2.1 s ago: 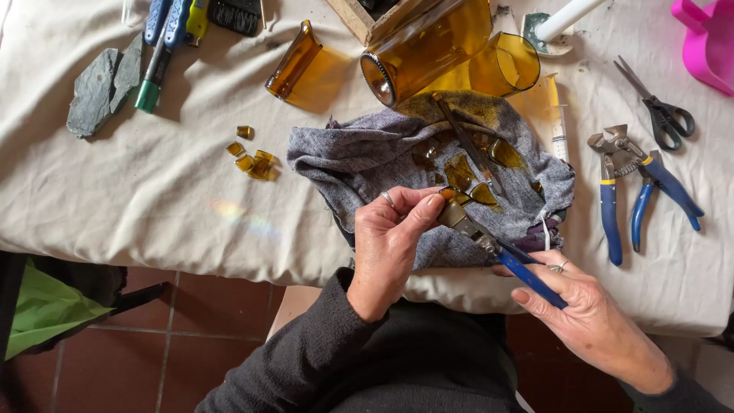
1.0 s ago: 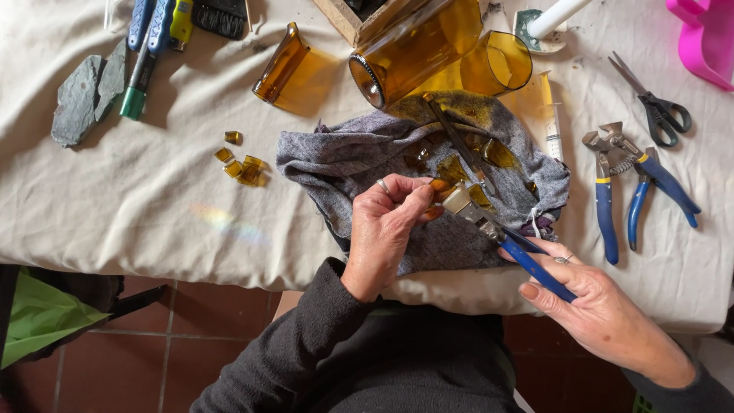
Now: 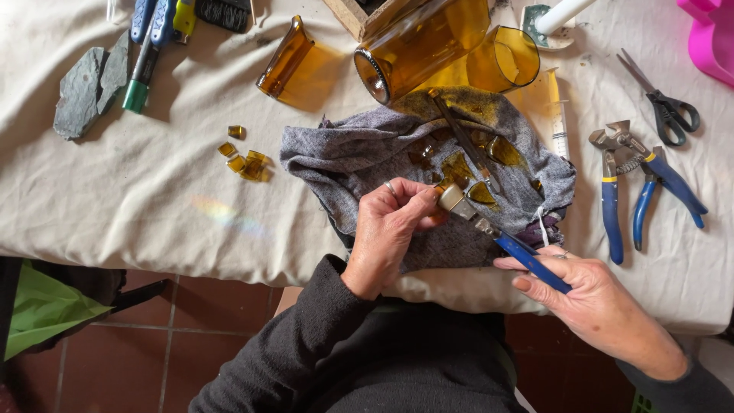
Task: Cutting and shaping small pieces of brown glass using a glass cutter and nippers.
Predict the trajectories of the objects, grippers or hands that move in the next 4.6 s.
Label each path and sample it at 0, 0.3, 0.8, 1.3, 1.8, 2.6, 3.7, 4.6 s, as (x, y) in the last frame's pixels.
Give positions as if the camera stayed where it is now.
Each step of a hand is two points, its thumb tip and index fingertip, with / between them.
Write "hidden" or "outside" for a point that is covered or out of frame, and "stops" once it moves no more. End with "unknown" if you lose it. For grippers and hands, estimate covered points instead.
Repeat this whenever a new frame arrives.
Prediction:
blue-handled flat-jaw glass pliers: (495, 234) (501, 224) (570, 186) (642, 177) (642, 185) stops
pen-style glass cutter with brass end: (463, 138) (463, 138) (463, 138) (463, 138) (471, 129) (531, 232) (479, 236) (512, 187)
small amber glass piece: (442, 190) (422, 197) (407, 198) (416, 197) (415, 196) (415, 196) (411, 209) (415, 212)
left hand: (429, 190)/(434, 196) (383, 173)/(420, 183) (402, 203)/(404, 185) (418, 203)/(408, 194) (388, 208)/(392, 195) (436, 235)/(444, 224) (415, 264)/(420, 235) (414, 223)/(402, 205)
right hand: (515, 286)/(500, 264) (520, 274)/(522, 243) (561, 235)/(572, 234) (607, 226)/(627, 219) (479, 153)/(487, 133) (520, 213)/(522, 234) (507, 222)/(483, 245) (493, 187)/(514, 179)

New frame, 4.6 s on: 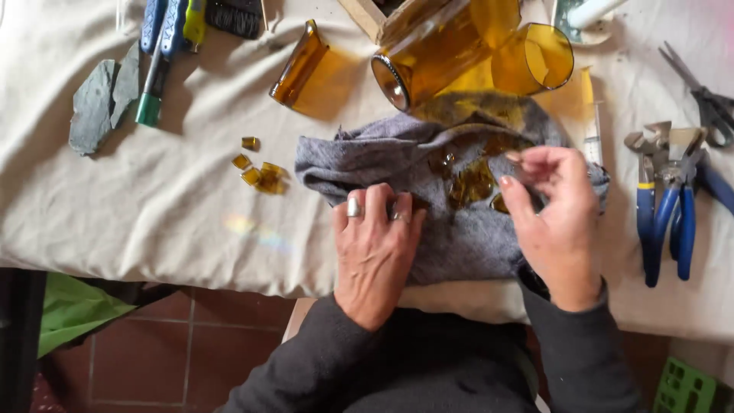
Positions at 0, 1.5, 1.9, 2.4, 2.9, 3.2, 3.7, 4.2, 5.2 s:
blue-handled flat-jaw glass pliers: (677, 186) (503, 270) (489, 258) (495, 256) (546, 223) (604, 199) (600, 221) (566, 223) (581, 233)
pen-style glass cutter with brass end: (525, 174) (486, 155) stops
small amber glass piece: (419, 204) (440, 207) (441, 214) (442, 209) (324, 165) (190, 130) (181, 110) stops
small amber glass piece: hidden hidden hidden hidden hidden hidden (430, 177) (433, 159) (224, 125)
left hand: (418, 215)/(404, 197) (419, 206)/(416, 217) (422, 217)/(422, 229) (423, 212)/(428, 222) (296, 175)/(301, 170) (244, 164)/(220, 137) (449, 195)/(436, 179) (407, 173)/(411, 171) (458, 174)/(446, 162)
right hand: (504, 175)/(527, 166) (527, 333)/(520, 288) (506, 315)/(501, 273) (513, 312)/(496, 277) (551, 284)/(538, 255) (599, 266)/(584, 251) (588, 283)/(574, 256) (562, 287)/(547, 257) (572, 290)/(561, 264)

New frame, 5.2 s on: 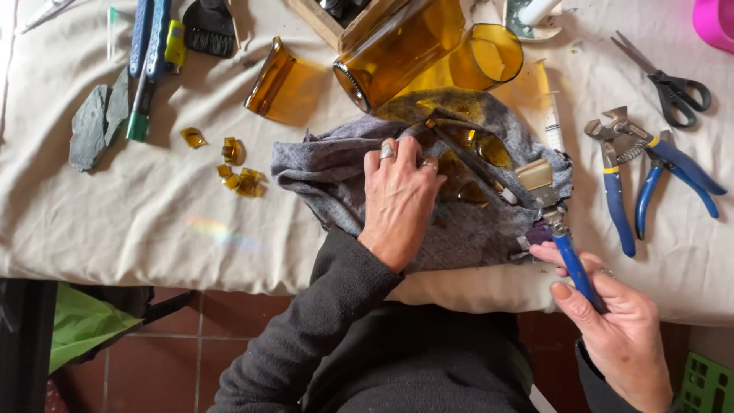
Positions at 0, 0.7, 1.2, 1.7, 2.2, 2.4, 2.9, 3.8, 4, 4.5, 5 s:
blue-handled flat-jaw glass pliers: (557, 227) (555, 220) (540, 210) (558, 220) (599, 185) (590, 180) (586, 190) stops
pen-style glass cutter with brass end: (470, 161) (470, 161) (470, 161) (470, 161) (470, 161) (470, 161) (460, 150) (566, 204) (577, 211) (534, 305) (549, 254)
narrow amber glass strip: hidden (415, 144) (253, 139) (234, 86) stops
amber glass shard: hidden hidden hidden hidden (445, 169) (422, 177) (403, 158) (421, 176) (403, 151) hidden hidden
triangular amber glass piece: (471, 194) (471, 194) (471, 194) (471, 194) (471, 194) (471, 194) (471, 194) (471, 194) (471, 194) (432, 197) (393, 201)
left hand: (439, 179)/(427, 168) (405, 152)/(402, 140) (248, 156)/(227, 146) (405, 187)/(407, 169) (440, 174)/(425, 170) (403, 156)/(408, 162) (381, 172)/(386, 162) (390, 180)/(387, 171) (391, 177)/(385, 165) (462, 191)/(474, 186) (384, 188)/(371, 179)
right hand: (555, 283)/(545, 259) (550, 280)/(541, 251) (534, 268)/(526, 261) (550, 275)/(543, 265) (578, 236)/(586, 245) (574, 237)/(582, 236) (482, 166)/(485, 160) (531, 175)/(550, 182) (545, 182)/(561, 185) (506, 279)/(511, 277) (520, 224)/(528, 219)

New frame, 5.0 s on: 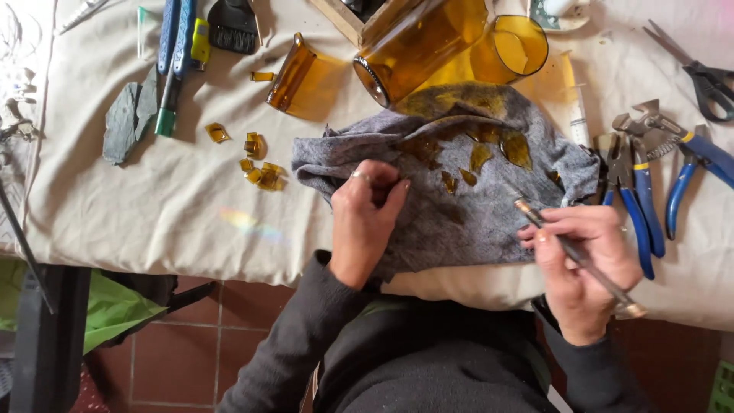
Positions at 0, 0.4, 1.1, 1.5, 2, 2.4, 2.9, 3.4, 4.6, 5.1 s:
pen-style glass cutter with brass end: (576, 255) (528, 241) (586, 238) (545, 231) (489, 235) (480, 236) (507, 233) (522, 193) (490, 229) (485, 238)
triangular amber glass piece: (417, 193) (385, 196) (415, 198) (422, 200) (420, 201) (416, 201) (421, 201) (424, 198) (420, 197) (418, 198)
left hand: (408, 181)/(396, 172) (401, 192)/(387, 188) (422, 215)/(421, 189) (407, 232)/(398, 222) (420, 251)/(418, 236) (419, 250)/(416, 236) (414, 245)/(415, 235) (431, 210)/(412, 189) (416, 246)/(412, 234) (414, 249)/(411, 235)
right hand: (546, 222)/(555, 217) (506, 216)/(514, 211) (590, 212)/(565, 222) (610, 224)/(536, 232) (495, 212)/(481, 234) (471, 209)/(467, 234) (484, 194)/(491, 234) (498, 184)/(510, 174) (482, 200)/(472, 227) (480, 214)/(469, 233)

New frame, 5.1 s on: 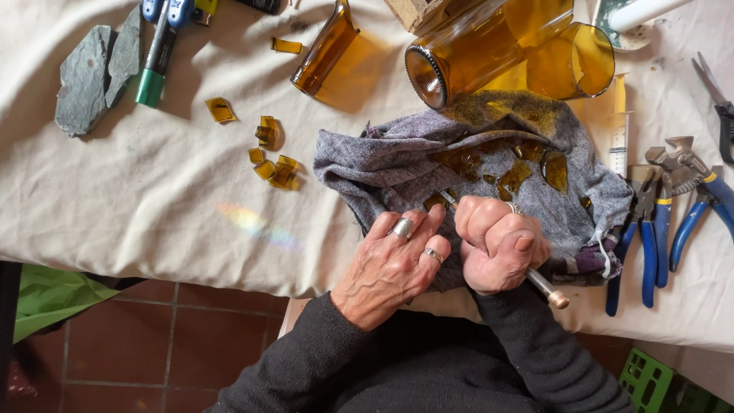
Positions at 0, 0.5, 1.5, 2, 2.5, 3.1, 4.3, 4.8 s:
blue-handled flat-jaw glass pliers: (641, 218) (641, 218) (641, 218) (654, 202) (540, 283) (509, 279) (508, 271) (502, 250)
pen-style glass cutter with brass end: (502, 249) (507, 239) (498, 150) stops
triangular amber glass piece: (439, 202) (437, 201) (452, 194) (491, 203) (485, 222) (477, 227) (478, 210) (453, 197)
left hand: (430, 260)/(429, 246) (429, 253)/(429, 244) (454, 201)/(442, 197) (467, 186)/(481, 196) (466, 211)/(466, 216) (461, 218)/(462, 223) (464, 211)/(473, 217) (449, 194)/(452, 200)
right hand: (533, 241)/(498, 250) (530, 224)/(499, 245) (662, 271)/(692, 260) (654, 262)/(656, 264) (555, 342)/(541, 348) (524, 344)/(513, 344) (521, 334)/(501, 324) (517, 313)/(507, 277)

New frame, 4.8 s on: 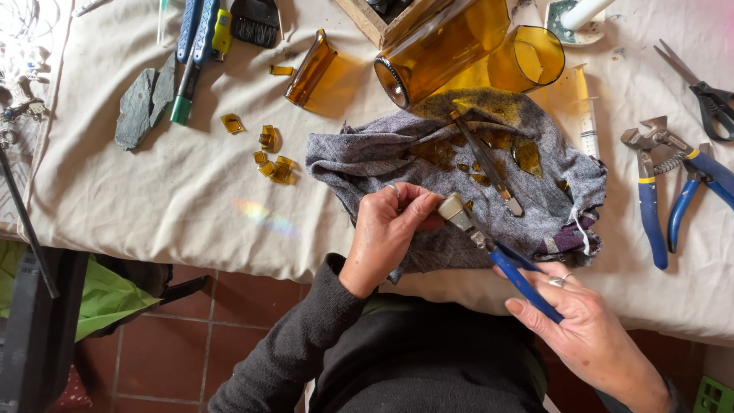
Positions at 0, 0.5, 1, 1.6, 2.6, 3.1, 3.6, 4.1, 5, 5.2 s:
blue-handled flat-jaw glass pliers: (490, 247) (586, 200) (586, 190) (595, 194) stops
pen-style glass cutter with brass end: (486, 163) (486, 163) (486, 163) (553, 191) (561, 235) (509, 247) (498, 242) (617, 289) (490, 207) (494, 182)
triangular amber glass piece: (440, 202) (418, 187) (420, 190) (419, 195) (428, 196) (425, 203) (424, 203) (428, 198) (442, 206) (446, 205)
left hand: (432, 196)/(439, 203) (402, 188)/(408, 177) (420, 205)/(419, 190) (419, 212)/(412, 191) (431, 224)/(424, 201) (419, 257)/(422, 238) (421, 257)/(420, 236) (418, 224)/(416, 216) (430, 211)/(437, 188) (428, 205)/(440, 191)
right hand: (512, 308)/(501, 275) (576, 264)/(588, 250) (555, 212)/(568, 212) (540, 178)/(545, 185) (633, 216)/(550, 236) (507, 228)/(488, 240) (491, 211)/(474, 229) (665, 267)/(595, 281) (469, 204)/(480, 182) (486, 204)/(497, 169)

